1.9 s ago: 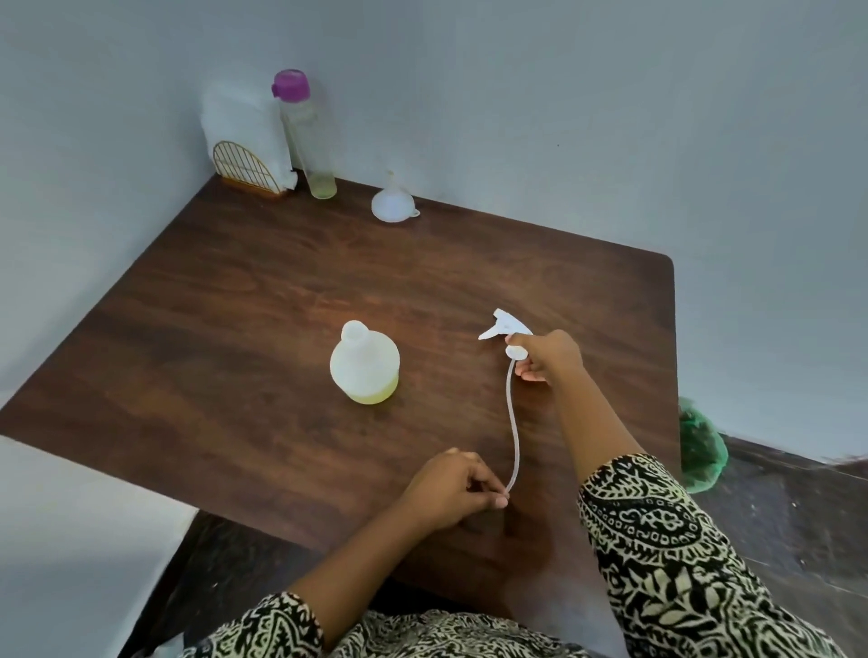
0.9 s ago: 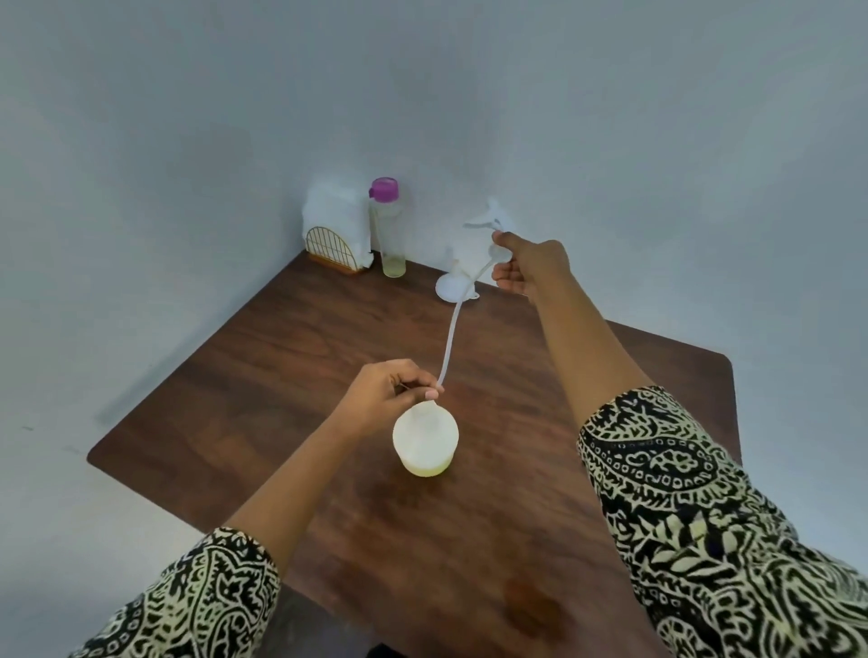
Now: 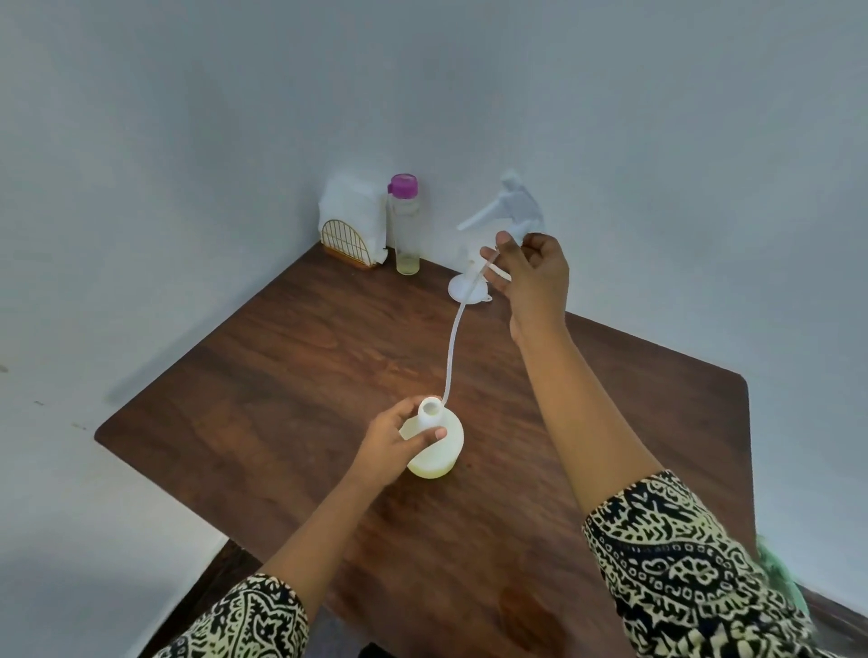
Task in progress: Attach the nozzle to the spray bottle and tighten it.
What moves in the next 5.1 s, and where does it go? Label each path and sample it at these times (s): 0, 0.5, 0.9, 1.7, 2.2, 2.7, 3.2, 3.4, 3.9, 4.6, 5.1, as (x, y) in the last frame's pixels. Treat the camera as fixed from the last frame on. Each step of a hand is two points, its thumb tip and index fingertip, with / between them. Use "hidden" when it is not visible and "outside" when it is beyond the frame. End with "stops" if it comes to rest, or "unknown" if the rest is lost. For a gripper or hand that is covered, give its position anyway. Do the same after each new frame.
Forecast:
white spray nozzle with dip tube: (517, 206) (443, 341) (427, 392) (429, 387) (430, 386) (432, 385) (431, 387) (432, 385) (435, 385) (438, 392) (446, 389)
left hand: (447, 429)/(442, 402) (446, 430)/(441, 406) (446, 430)/(443, 406) (443, 435)/(441, 413) (442, 433)/(440, 404) (444, 430)/(438, 399) (438, 432)/(436, 405) (442, 428)/(437, 404) (441, 430)/(436, 401) (449, 465)/(439, 409) (456, 450)/(430, 410)
right hand: (499, 234)/(512, 237) (440, 365)/(445, 339) (431, 413)/(428, 394) (414, 412)/(449, 408) (419, 416)/(438, 413) (422, 416)/(426, 399) (410, 408)/(442, 406) (405, 404)/(441, 402) (424, 412)/(434, 407) (429, 421)/(429, 411) (430, 419)/(443, 421)

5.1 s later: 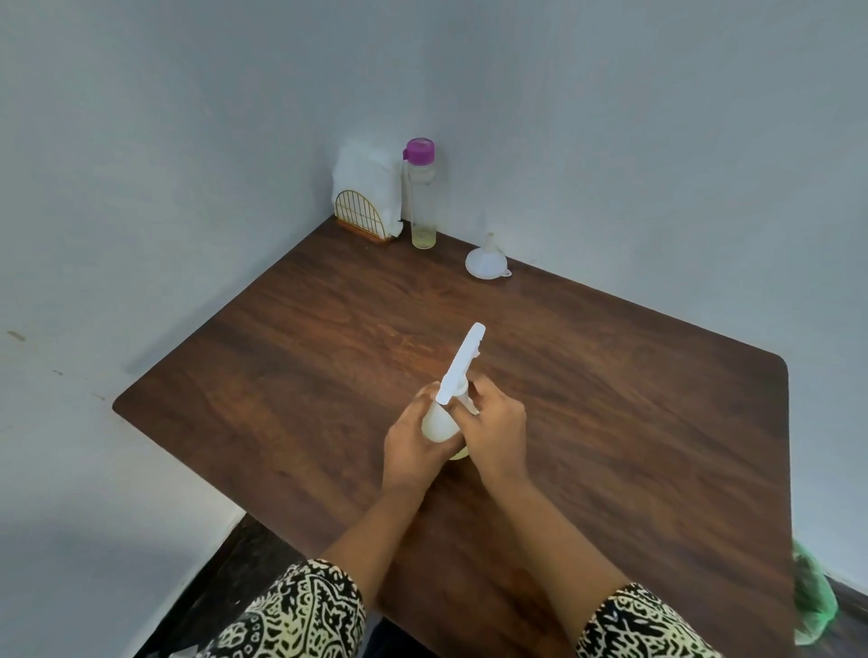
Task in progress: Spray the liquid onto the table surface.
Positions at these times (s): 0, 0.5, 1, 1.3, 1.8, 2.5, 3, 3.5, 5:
white spray nozzle with dip tube: (461, 365) (504, 394) (487, 477) (491, 464) (494, 460) (508, 453) (550, 415) (584, 329) (565, 207)
translucent spray bottle with yellow liquid: (446, 427) (484, 463) (476, 613) (477, 603) (500, 605) (500, 569) (524, 466) (554, 385) (544, 268)
left hand: (471, 428)/(445, 386) (447, 466)/(423, 412) (391, 454)/(351, 417) (391, 456)/(352, 418) (392, 457)/(351, 419) (398, 457)/(363, 419) (534, 498)/(512, 427) (501, 372)/(489, 326) (518, 354)/(493, 308)
right hand: (444, 396)/(458, 398) (477, 417)/(484, 370) (457, 520)/(450, 483) (460, 489)/(458, 484) (472, 495)/(468, 479) (482, 484)/(478, 469) (510, 453)/(528, 420) (557, 373)/(581, 354) (545, 255)/(570, 238)

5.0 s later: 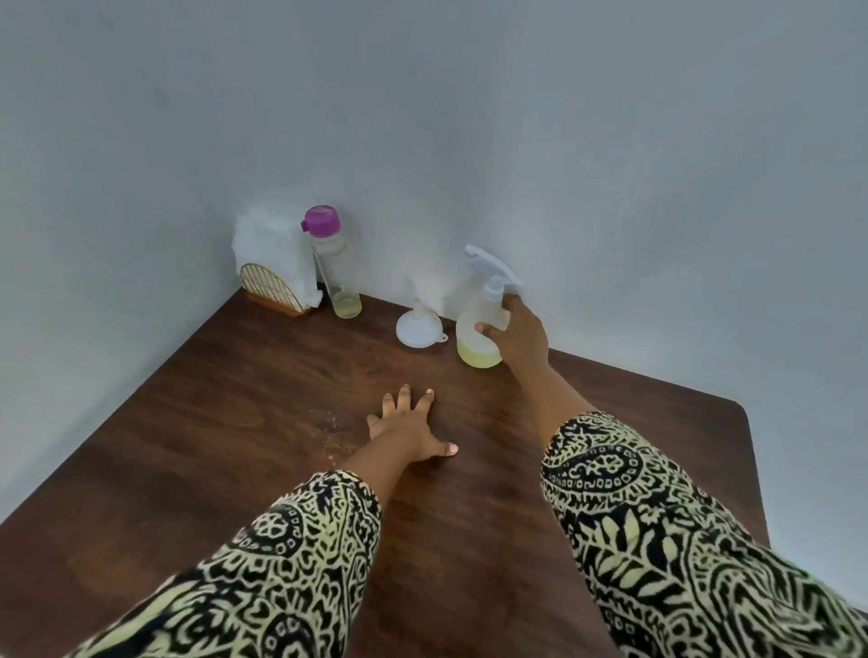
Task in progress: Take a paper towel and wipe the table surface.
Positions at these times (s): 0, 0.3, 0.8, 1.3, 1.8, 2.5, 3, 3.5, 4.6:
white paper towel: hidden hidden hidden (251, 235) (231, 222) (242, 413) (505, 557) outside outside
left hand: (460, 445)/(429, 386) (331, 375)/(313, 337) (217, 295)/(216, 275) (252, 286)/(247, 250) (257, 297)/(250, 254) (226, 432)/(241, 423) (277, 544)/(280, 530) (275, 559)/(280, 529) (275, 557)/(278, 531)
right hand: (477, 323)/(504, 299) (428, 336)/(440, 321) (259, 257)/(265, 247) (270, 237)/(271, 235) (239, 200)/(249, 198) (253, 442)/(293, 380) (521, 613)/(524, 554) outside/(420, 636) outside

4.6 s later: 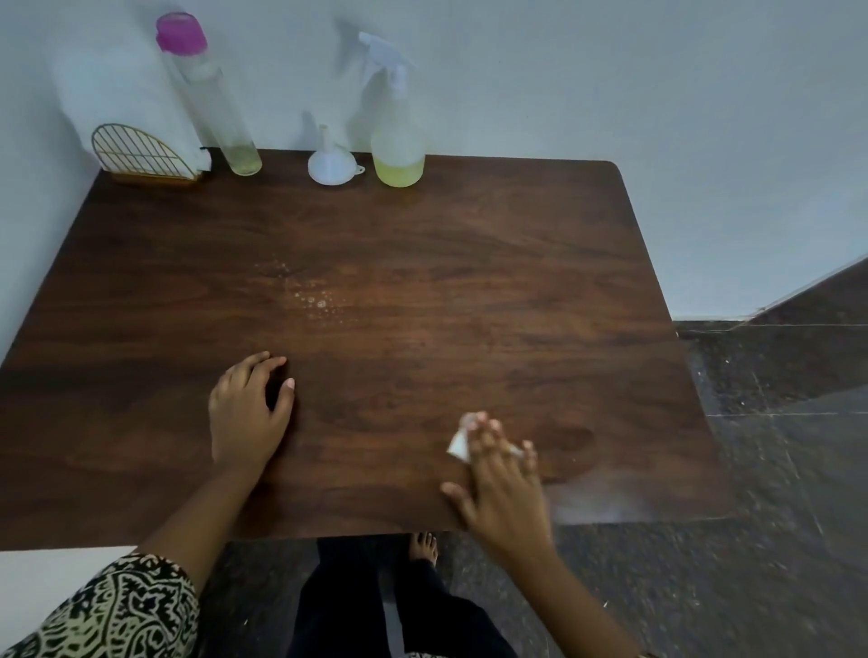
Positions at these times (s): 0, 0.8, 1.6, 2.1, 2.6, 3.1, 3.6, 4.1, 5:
white paper towel: (481, 442) (435, 369) (378, 301) (356, 283) (328, 268) (327, 244) (341, 225) (362, 215) (313, 286)
left hand: (283, 383)/(275, 365) (283, 383)/(277, 367) (164, 312)/(145, 293) (166, 313)/(146, 293) (163, 299)/(145, 278) (137, 275)/(118, 256) (135, 275)/(121, 256) (133, 277)/(119, 256) (130, 331)/(125, 306)
right hand: (449, 474)/(479, 425) (390, 391)/(441, 347) (331, 314)/(396, 291) (315, 301)/(372, 273) (288, 280)/(350, 261) (281, 249)/(339, 235) (296, 226)/(351, 217) (327, 213)/(381, 206) (273, 310)/(323, 277)

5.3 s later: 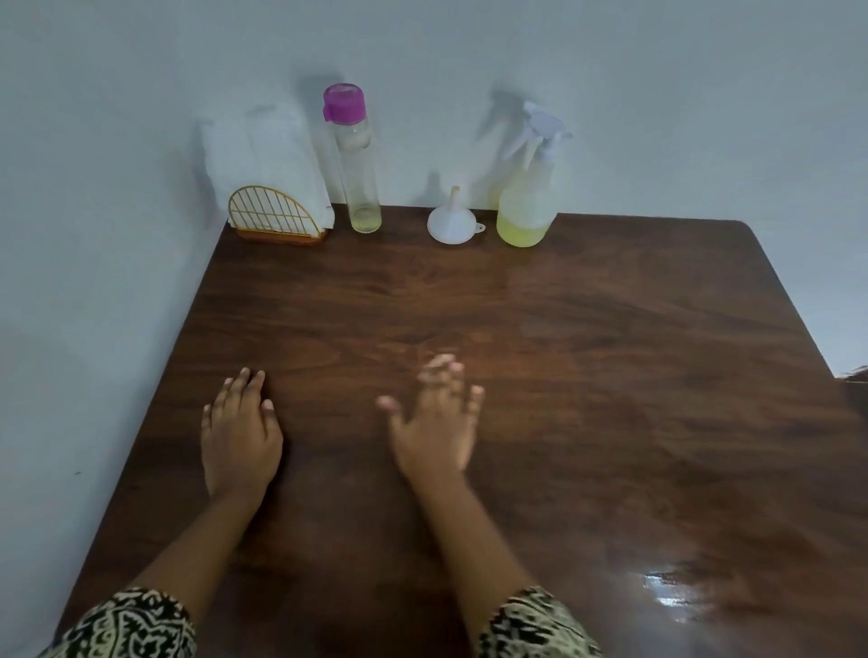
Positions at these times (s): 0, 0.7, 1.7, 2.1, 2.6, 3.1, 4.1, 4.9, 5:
white paper towel: (439, 368) (470, 483) (561, 489) (666, 534) (751, 606) (859, 593) (645, 393) (458, 301) (534, 291)
left hand: (262, 409)/(255, 379) (331, 512)/(314, 475) (351, 523)/(333, 486) (354, 525)/(336, 487) (370, 526)/(352, 488) (404, 523)/(372, 485) (364, 401)/(335, 369) (301, 342)/(274, 319) (300, 341)/(275, 318)
right hand: (390, 397)/(443, 365) (426, 544)/(465, 489) (563, 541)/(551, 498) (638, 579)/(657, 538) (700, 638)/(735, 598) (792, 590)/(855, 573) (590, 406)/(643, 386) (420, 327)/(457, 291) (487, 305)/(531, 282)

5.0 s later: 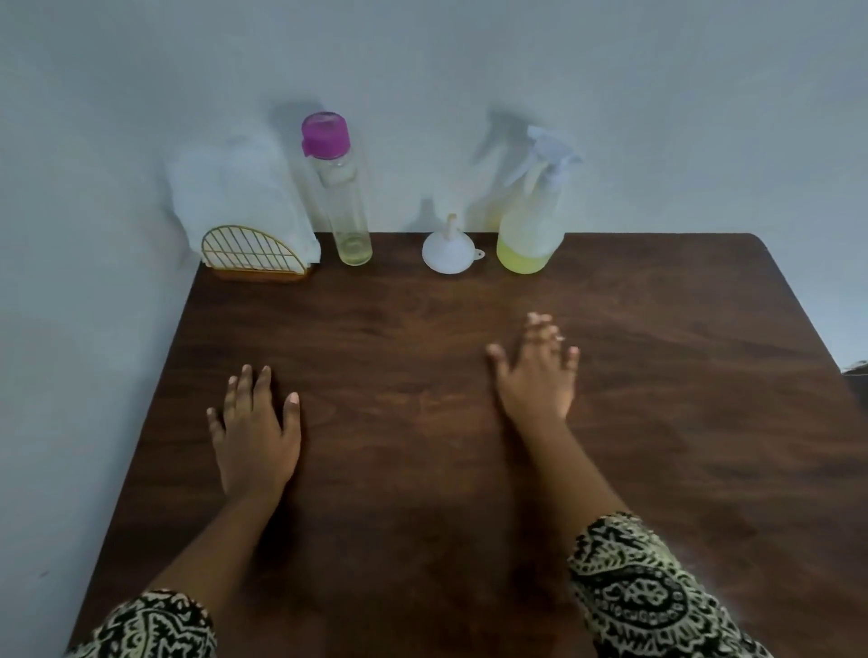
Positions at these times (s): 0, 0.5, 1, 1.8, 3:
white paper towel: (544, 327) (321, 352) (335, 387) (372, 471) outside
left hand: (290, 396)/(261, 371) (241, 397)/(233, 375) (227, 444)/(221, 419) (235, 540)/(222, 504) outside/(383, 642)
right hand: (493, 345)/(539, 315) (296, 398)/(311, 342) (297, 441)/(334, 382) (351, 548)/(370, 489) outside

